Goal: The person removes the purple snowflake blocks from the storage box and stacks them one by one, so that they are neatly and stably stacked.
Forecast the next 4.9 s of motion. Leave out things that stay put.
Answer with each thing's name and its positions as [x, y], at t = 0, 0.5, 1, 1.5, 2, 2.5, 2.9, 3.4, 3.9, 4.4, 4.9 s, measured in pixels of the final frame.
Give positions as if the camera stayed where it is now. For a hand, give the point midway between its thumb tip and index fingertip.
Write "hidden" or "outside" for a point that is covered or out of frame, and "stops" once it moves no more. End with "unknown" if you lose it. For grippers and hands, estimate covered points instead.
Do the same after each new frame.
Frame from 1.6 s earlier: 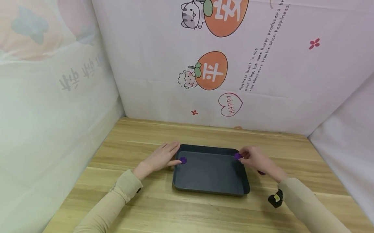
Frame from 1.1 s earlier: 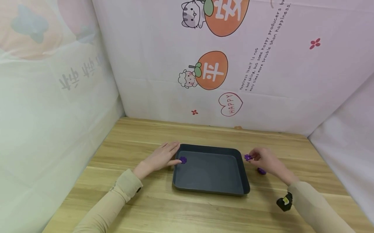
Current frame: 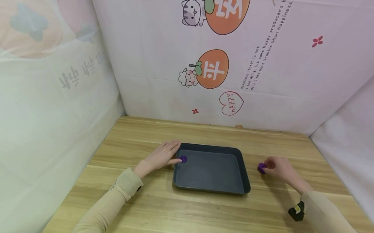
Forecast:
right hand: [268, 168] [269, 169] [268, 169] [259, 163] [248, 159] [235, 158] [223, 156] [212, 156] [203, 156] [194, 158] [189, 159]

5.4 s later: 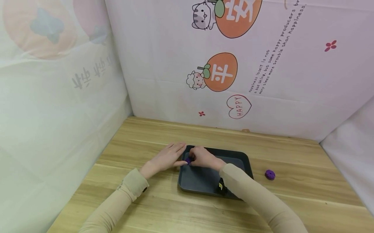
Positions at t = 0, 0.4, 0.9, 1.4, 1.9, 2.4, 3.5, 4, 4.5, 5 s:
purple snowflake block: [189, 161] [189, 160] [189, 161] [189, 161] [189, 160] [195, 161] [222, 163] [235, 162] [248, 163] [259, 164]
right hand: [194, 160] [193, 160] [192, 161] [192, 162] [193, 161] [199, 161] [227, 163] [241, 164] [253, 165] [264, 167]

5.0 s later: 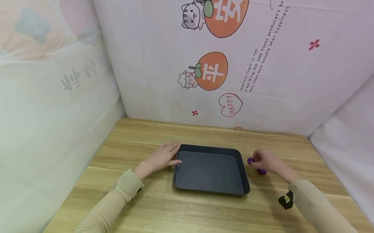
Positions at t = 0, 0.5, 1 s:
purple snowflake block: [251, 161] [259, 165] [261, 167]
right hand: [256, 163] [264, 167] [268, 170]

